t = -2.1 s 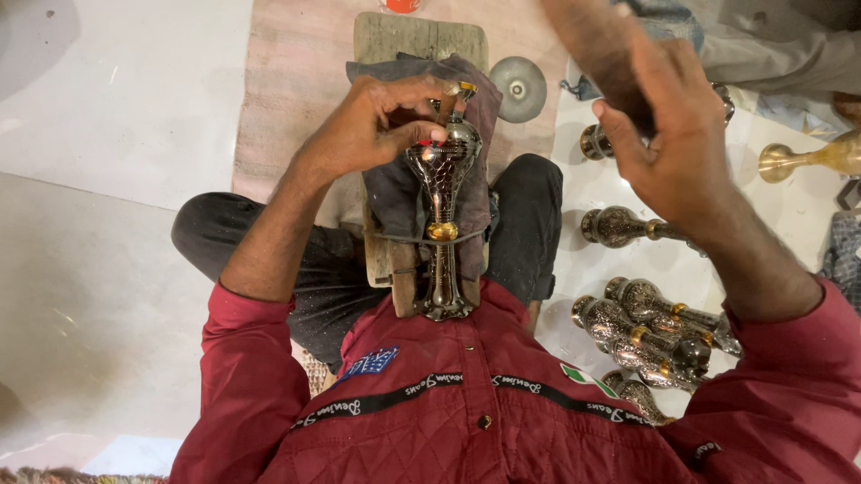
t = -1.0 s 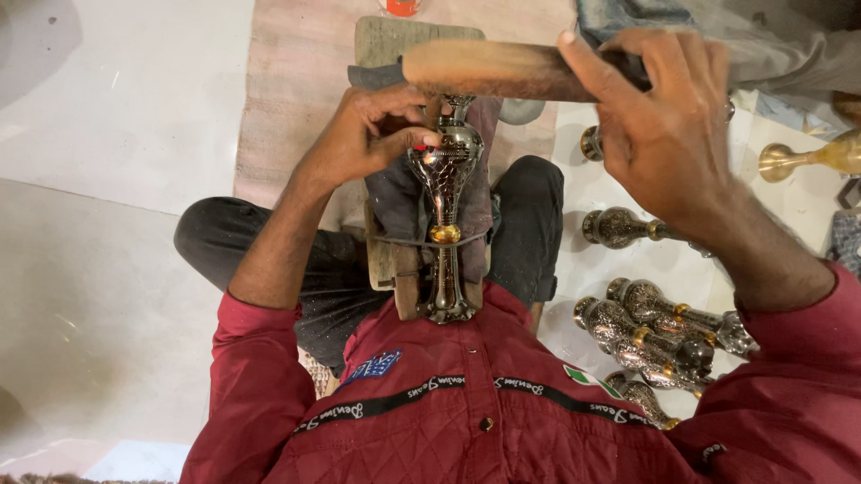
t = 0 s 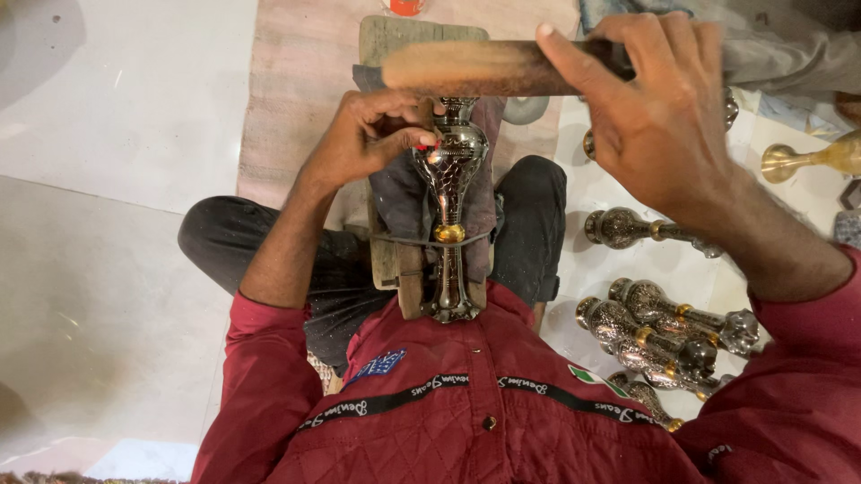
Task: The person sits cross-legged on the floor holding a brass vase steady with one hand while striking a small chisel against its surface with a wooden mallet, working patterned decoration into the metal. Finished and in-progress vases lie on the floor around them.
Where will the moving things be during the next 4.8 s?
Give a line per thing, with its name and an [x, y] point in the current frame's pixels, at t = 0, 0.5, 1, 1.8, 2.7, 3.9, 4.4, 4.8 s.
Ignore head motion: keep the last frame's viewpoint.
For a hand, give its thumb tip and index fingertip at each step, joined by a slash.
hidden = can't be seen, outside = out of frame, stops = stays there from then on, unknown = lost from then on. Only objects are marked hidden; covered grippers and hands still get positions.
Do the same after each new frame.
flat wooden mallet stick: [535, 67] [525, 54] [515, 50] [550, 33] [555, 67] [480, 42] [399, 58] [544, 134]
small chisel: [426, 113] [422, 112] [417, 113] [415, 118] [408, 122] [465, 265] [452, 285] [441, 119]
left hand: [429, 134]/[431, 121] [431, 135]/[420, 130] [430, 138]/[421, 136] [424, 137]/[419, 130] [417, 135]/[412, 92] [476, 287]/[475, 257] [459, 300]/[454, 283] [445, 159]/[449, 116]
right hand: [590, 101]/[561, 41] [585, 98]/[554, 24] [585, 101]/[529, 34] [572, 85]/[520, 23] [585, 98]/[532, 48] [427, 89]/[441, 83] [400, 103]/[439, 87] [523, 152]/[524, 147]

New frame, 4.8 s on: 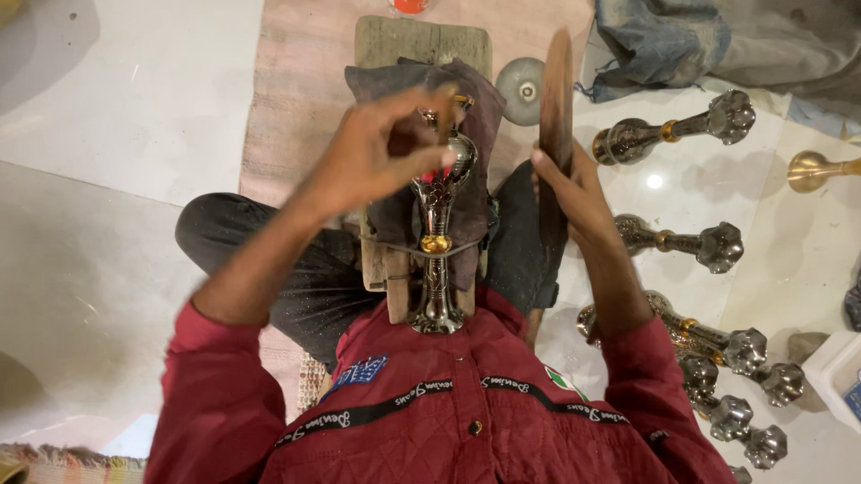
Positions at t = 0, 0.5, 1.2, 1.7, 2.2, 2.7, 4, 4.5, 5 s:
flat wooden mallet stick: [556, 134] [524, 191] [585, 134] [579, 128] [620, 109] [621, 99] [621, 90] [587, 101] [619, 89]
small chisel: [445, 118] [501, 121] [501, 120] [499, 111] [498, 112] [498, 109] [484, 104] [487, 103] [477, 100]
left hand: [448, 159]/[454, 115] [486, 149]/[505, 123] [485, 142]/[514, 119] [484, 139]/[504, 110] [484, 138]/[510, 115] [486, 140]/[509, 113] [470, 133]/[501, 104] [474, 135]/[502, 103] [464, 133]/[500, 102]
right hand: [533, 152]/[535, 147] [519, 237]/[527, 191] [573, 181]/[592, 132] [581, 171]/[596, 123] [592, 166]/[611, 114] [598, 158]/[617, 109] [604, 151]/[627, 90] [608, 148]/[615, 81] [610, 145]/[637, 76]

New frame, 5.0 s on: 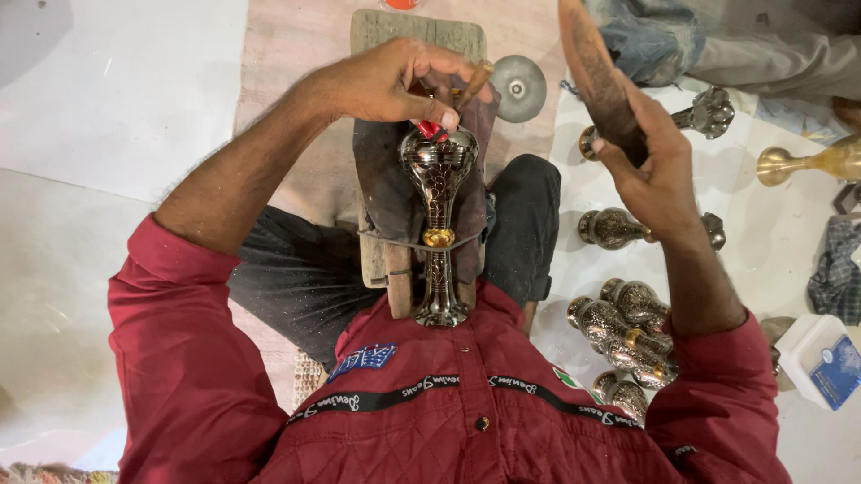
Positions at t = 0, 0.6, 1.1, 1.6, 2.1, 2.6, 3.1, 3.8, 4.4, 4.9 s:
flat wooden mallet stick: [603, 87] [634, 63] [601, 60] [566, 62] [557, 123] [528, 145] [609, 65] [612, 54] [584, 67] [616, 64]
small chisel: [467, 97] [466, 98] [453, 95] [449, 94] [443, 69] [463, 91] [459, 90] [463, 88] [467, 93] [470, 95]
left hand: [454, 129]/[489, 99] [456, 129]/[480, 100] [442, 126]/[474, 93] [440, 124]/[467, 94] [448, 104]/[463, 54] [463, 121]/[467, 81] [460, 120]/[461, 78] [461, 118]/[464, 82] [459, 124]/[468, 89] [464, 125]/[478, 85]
right hand: [595, 142]/[620, 75] [609, 119]/[627, 45] [613, 115]/[632, 50] [611, 103]/[593, 36] [573, 170]/[575, 112] [556, 185]/[554, 135] [599, 123]/[603, 52] [604, 103]/[613, 41] [600, 109]/[609, 46] [602, 114]/[618, 58]

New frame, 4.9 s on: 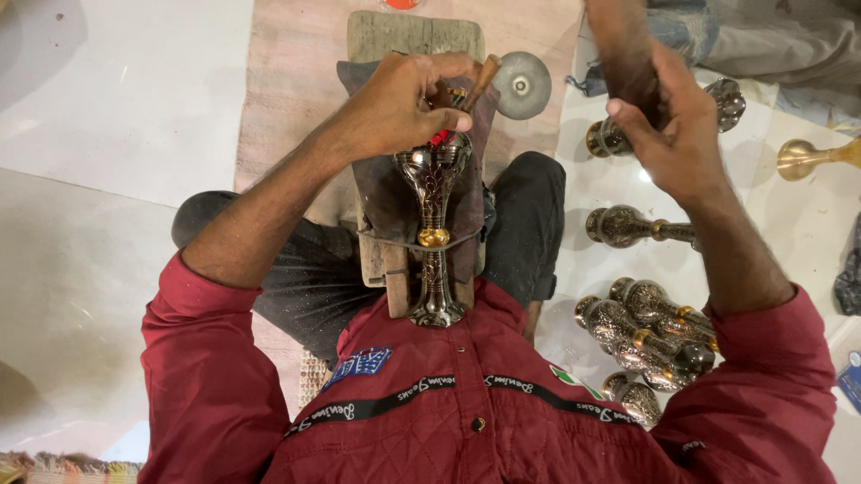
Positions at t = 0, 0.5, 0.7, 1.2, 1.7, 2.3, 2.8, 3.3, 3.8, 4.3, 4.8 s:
flat wooden mallet stick: [626, 56] [588, 67] [581, 65] [615, 51] [625, 51] [633, 58] [570, 82] [580, 59] [628, 38] [642, 43] [563, 90]
left hand: [469, 122]/[483, 81] [460, 120]/[468, 69] [462, 118]/[471, 69] [465, 125]/[475, 79] [468, 125]/[483, 76] [471, 123]/[486, 87] [460, 120]/[470, 75] [462, 121]/[478, 71] [462, 120]/[479, 71] [466, 120]/[483, 75] [458, 118]/[473, 72]
right hand: [611, 108]/[627, 50] [594, 123]/[596, 63] [612, 97]/[612, 40] [609, 101]/[621, 42] [608, 108]/[627, 38] [611, 102]/[632, 42] [594, 129]/[594, 68] [610, 94]/[609, 34] [616, 84]/[634, 27] [612, 91]/[626, 32] [603, 132]/[592, 71]

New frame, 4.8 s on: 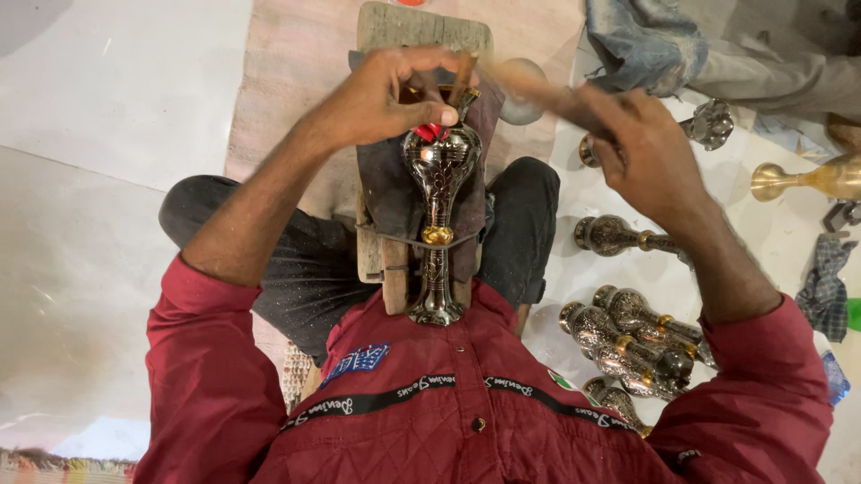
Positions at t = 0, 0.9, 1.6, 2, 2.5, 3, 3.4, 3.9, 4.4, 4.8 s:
flat wooden mallet stick: [558, 101] [620, 37] [617, 43] [640, 49] [564, 101] [627, 20] [609, 20] [641, 22] [583, 38] [638, 21]
left hand: [456, 120]/[472, 76] [454, 120]/[464, 74] [460, 121]/[475, 79] [463, 120]/[481, 86] [453, 118]/[462, 72] [457, 117]/[464, 65] [458, 121]/[470, 72] [460, 118]/[477, 71] [463, 122]/[480, 89] [464, 122]/[484, 89]
right hand: [593, 144]/[587, 84] [607, 83]/[610, 9] [600, 93]/[610, 19] [616, 81]/[632, 30] [607, 133]/[583, 79] [622, 63]/outside [615, 58]/outside [639, 61]/outside [634, 63]/[630, 6] [616, 66]/[619, 10]

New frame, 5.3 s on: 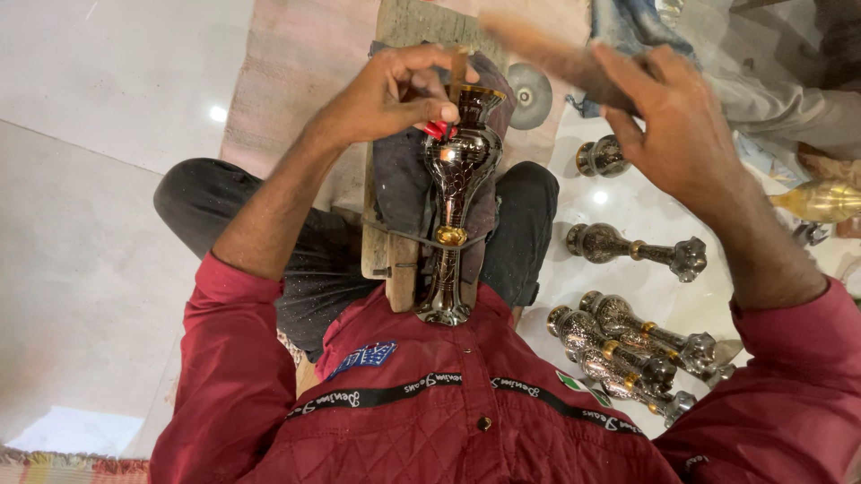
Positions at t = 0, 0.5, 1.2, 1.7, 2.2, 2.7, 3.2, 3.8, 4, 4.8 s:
flat wooden mallet stick: [576, 67] [627, 19] [569, 26] [567, 21] [606, 11] [639, 25] [550, 137] [519, 192] [534, 182] [630, 124]
small chisel: [456, 85] [448, 83] [453, 86] [454, 87] [456, 90] [456, 89] [445, 69] [500, 125] stops
left hand: [460, 116]/[479, 75] [457, 112]/[465, 68] [458, 119]/[472, 77] [458, 118]/[476, 81] [461, 119]/[482, 85] [463, 115]/[482, 83] [450, 97]/[462, 54] [489, 150]/[521, 98] [485, 145]/[522, 98] [482, 148]/[515, 103]
right hand: [609, 110]/[599, 52] [615, 59]/outside [614, 57]/[621, 5] [627, 48]/outside [621, 51]/outside [632, 53]/outside [563, 192]/[576, 142] [522, 230]/[536, 189] [537, 219]/[550, 177] [596, 176]/[628, 133]

